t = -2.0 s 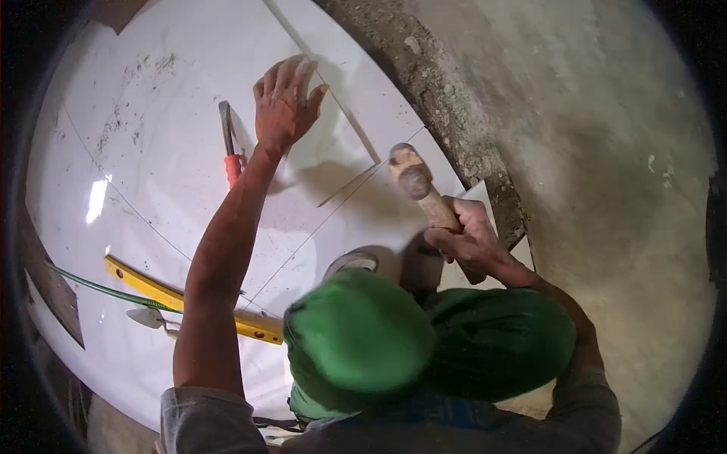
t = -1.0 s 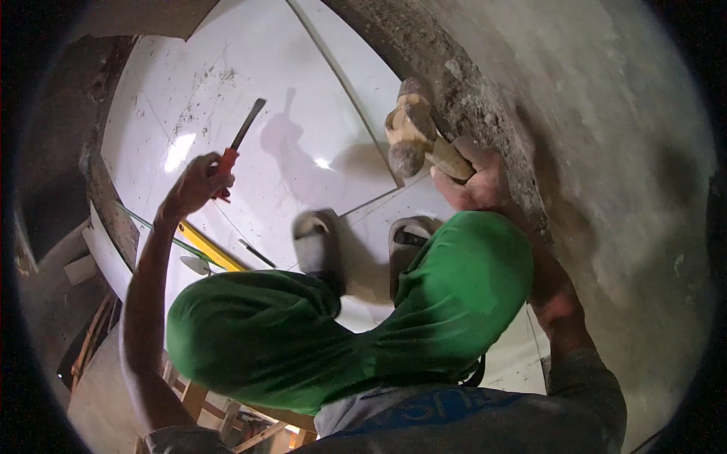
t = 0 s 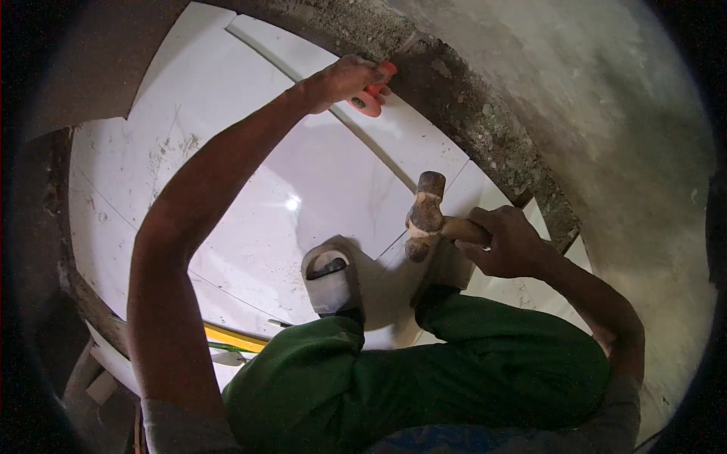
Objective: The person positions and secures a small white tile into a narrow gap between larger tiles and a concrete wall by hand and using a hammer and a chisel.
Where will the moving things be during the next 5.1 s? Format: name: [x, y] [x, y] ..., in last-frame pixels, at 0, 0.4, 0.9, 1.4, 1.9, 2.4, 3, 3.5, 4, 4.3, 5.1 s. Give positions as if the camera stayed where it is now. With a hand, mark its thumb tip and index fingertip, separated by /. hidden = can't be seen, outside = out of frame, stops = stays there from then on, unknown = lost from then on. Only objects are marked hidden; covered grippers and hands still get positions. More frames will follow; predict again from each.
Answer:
ball-peen hammer with wooden handle: [445, 226] [423, 223] [362, 207] [390, 132] [375, 209] [358, 130] [348, 177] [353, 231] [353, 263] [372, 165] [390, 140]
chisel with orange-red handle: [385, 72] [388, 67] [397, 68] [403, 58] [376, 57] [375, 54] [383, 57] [388, 56] [393, 54] [390, 54] [399, 56]
left hand: [392, 81]/[391, 89] [393, 62]/[390, 79] [393, 78]/[398, 80] [402, 72]/[407, 76] [379, 67]/[386, 73] [375, 64]/[393, 58] [385, 79]/[381, 76] [396, 81]/[392, 71] [407, 83]/[399, 78] [406, 64]/[387, 65] [415, 66]/[399, 63]
right hand: [468, 247]/[474, 228] [436, 244]/[447, 228] [381, 210]/[391, 192] [397, 176]/[409, 166] [394, 228]/[404, 212] [366, 183]/[380, 165] [363, 196]/[373, 183] [381, 230]/[384, 216] [386, 245]/[385, 230] [385, 183]/[399, 175] [399, 168]/[420, 166]

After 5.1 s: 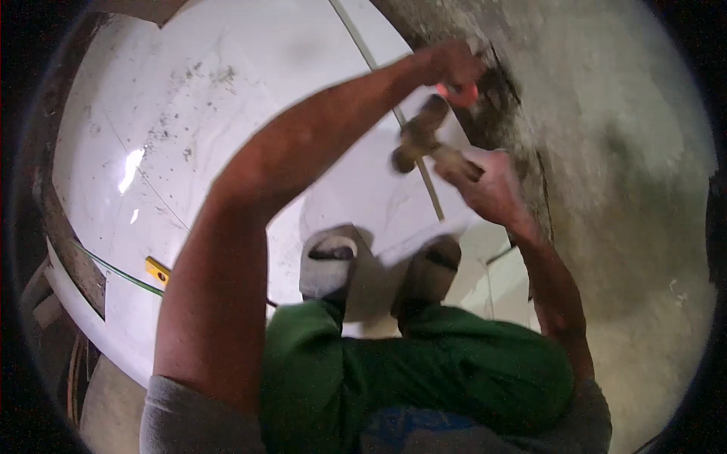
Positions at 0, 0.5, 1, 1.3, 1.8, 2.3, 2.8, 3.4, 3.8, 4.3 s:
ball-peen hammer with wooden handle: [437, 151] [404, 210] [447, 185] [462, 202] [460, 210] [460, 222] [461, 223] [459, 234] [449, 231] [430, 210]
chisel with orange-red handle: [466, 75] [458, 72] [486, 71] [469, 85] [462, 88] [456, 93] [463, 85] [462, 94] [480, 106] [470, 104]
left hand: [476, 90]/[459, 81] [470, 95]/[457, 82] [475, 82]/[480, 72] [460, 91]/[461, 85] [479, 89]/[469, 87] [463, 103]/[461, 85] [463, 94]/[455, 91] [473, 98]/[465, 83] [478, 116]/[466, 102] [475, 128]/[478, 120]
right hand: [440, 180]/[454, 184] [430, 217]/[446, 205] [454, 205]/[467, 200] [463, 223]/[474, 219] [465, 233]/[475, 228] [466, 242]/[476, 235] [468, 243]/[477, 238] [461, 251]/[476, 251] [453, 249]/[467, 244] [440, 233]/[454, 225]

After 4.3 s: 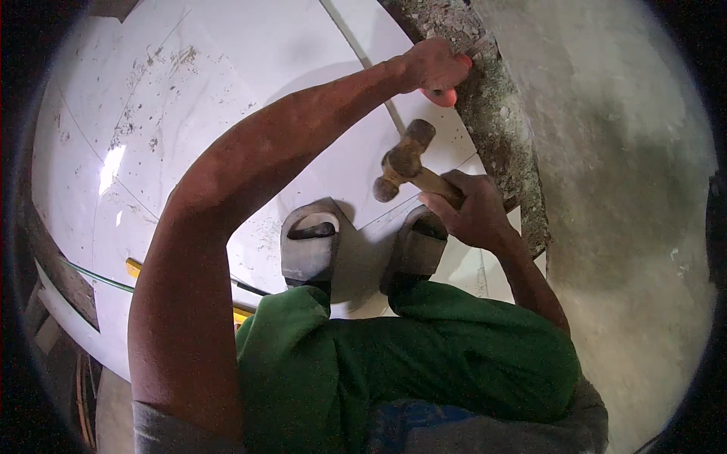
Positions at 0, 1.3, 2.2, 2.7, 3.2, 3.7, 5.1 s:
ball-peen hammer with wooden handle: [419, 176] [419, 133] [412, 139] [399, 157] [388, 174] [404, 130] [387, 229]
left hand: [464, 91]/[467, 83] [464, 73]/[459, 72] [456, 87]/[475, 63] [473, 81]/[459, 75] [467, 76]/[451, 66] [459, 80]/[450, 63] [454, 80]/[462, 67]
right hand: [432, 199]/[446, 191] [426, 161]/[427, 151] [418, 172]/[421, 164] [405, 178]/[416, 167] [393, 198]/[411, 190] [406, 159]/[412, 153] [420, 230]/[423, 221]

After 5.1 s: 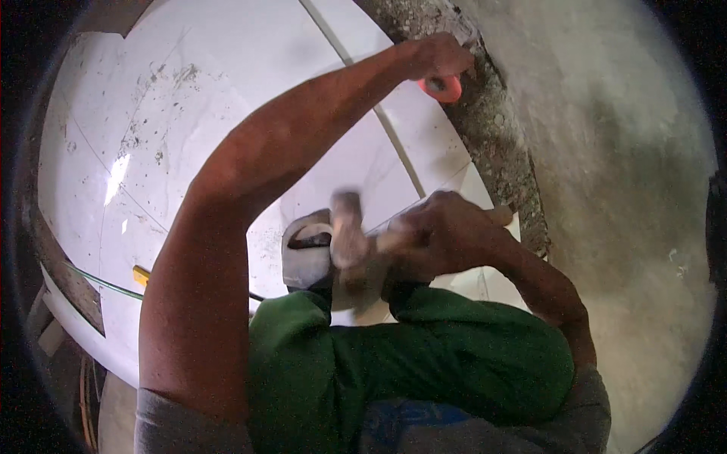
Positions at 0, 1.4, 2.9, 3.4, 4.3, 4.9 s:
ball-peen hammer with wooden handle: [376, 243] [423, 203] [427, 153] [402, 192] [417, 150] [377, 206]
chisel with orange-red handle: [453, 72] [462, 94] [468, 89] [445, 85] [460, 84] [450, 77]
left hand: [440, 86]/[447, 72] [473, 102]/[449, 107] [467, 110]/[463, 97] [441, 105]/[441, 93] [456, 102]/[448, 95] [438, 115]/[447, 102]
right hand: [408, 242]/[412, 232] [426, 227]/[438, 210] [425, 188]/[430, 179] [408, 215]/[424, 199] [406, 197]/[414, 186] [399, 219]/[406, 210]

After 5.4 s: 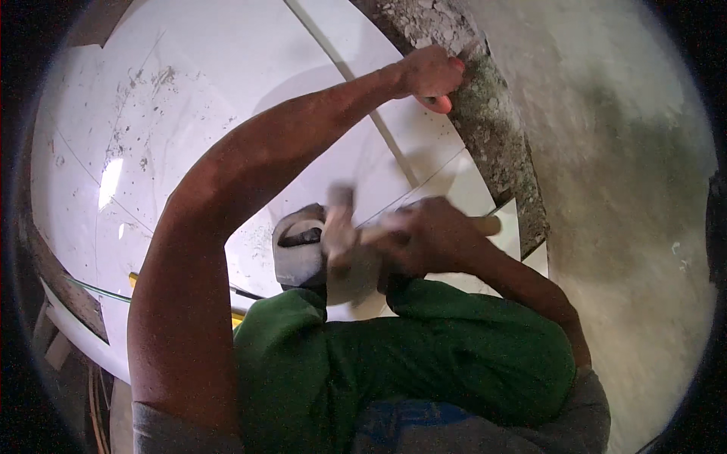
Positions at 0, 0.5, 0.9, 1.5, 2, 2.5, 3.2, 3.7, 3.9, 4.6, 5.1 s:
ball-peen hammer with wooden handle: [366, 237] [376, 257] [388, 249] [438, 147] [420, 209] [414, 250] [474, 189] [460, 212] [449, 222] [416, 232] [413, 223]
chisel with orange-red handle: [453, 72] [460, 72] [467, 74] [471, 72] [466, 79] [469, 81] [452, 87] [456, 90] [446, 96] [448, 118] [452, 105]
left hand: [442, 100]/[442, 80] [443, 100]/[458, 77] [450, 98]/[458, 83] [474, 101]/[459, 86] [462, 102]/[458, 83] [463, 102]/[457, 91] [467, 98]/[444, 96] [463, 99]/[456, 100] [462, 101]/[451, 97] [471, 110]/[449, 120] [464, 114]/[455, 109]
right hand: [394, 248]/[397, 230] [408, 241]/[415, 226] [417, 238]/[420, 221] [440, 180]/[451, 174] [440, 221]/[449, 208] [442, 237]/[446, 223] [476, 204]/[488, 195] [461, 233]/[481, 225] [452, 240]/[464, 231] [419, 253]/[425, 234] [415, 241]/[424, 232]

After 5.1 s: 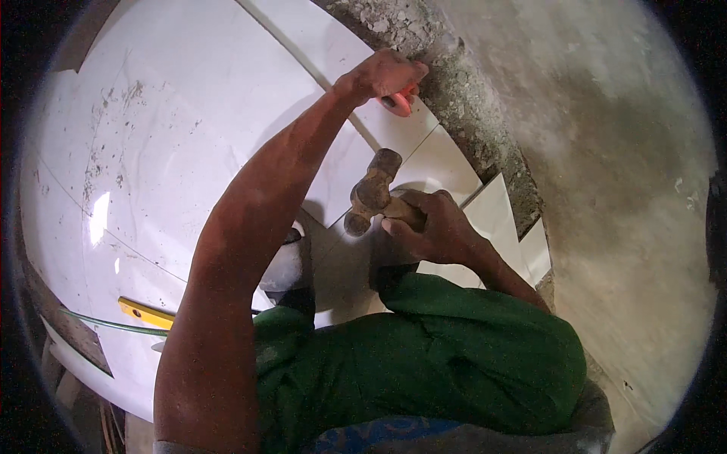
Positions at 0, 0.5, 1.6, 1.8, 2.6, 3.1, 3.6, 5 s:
ball-peen hammer with wooden handle: [389, 205] [375, 212] [366, 201] [378, 177] [380, 142] [347, 190] [355, 233] [407, 133]
chisel with orange-red handle: [411, 79] [420, 74] [416, 72] [421, 75] [422, 73] [417, 71] [427, 73] [438, 68]
left hand: [424, 85]/[416, 84] [426, 83]/[423, 80] [423, 80]/[425, 75] [432, 74]/[422, 82] [429, 70]/[423, 75] [434, 62]/[420, 77] [446, 75]/[441, 67] [448, 68]/[429, 72]
right hand: [393, 223]/[403, 214] [383, 228]/[396, 213] [382, 216]/[389, 202] [385, 196]/[393, 191] [377, 169]/[386, 164] [366, 204]/[372, 198] [375, 230]/[387, 218] [399, 157]/[401, 154]

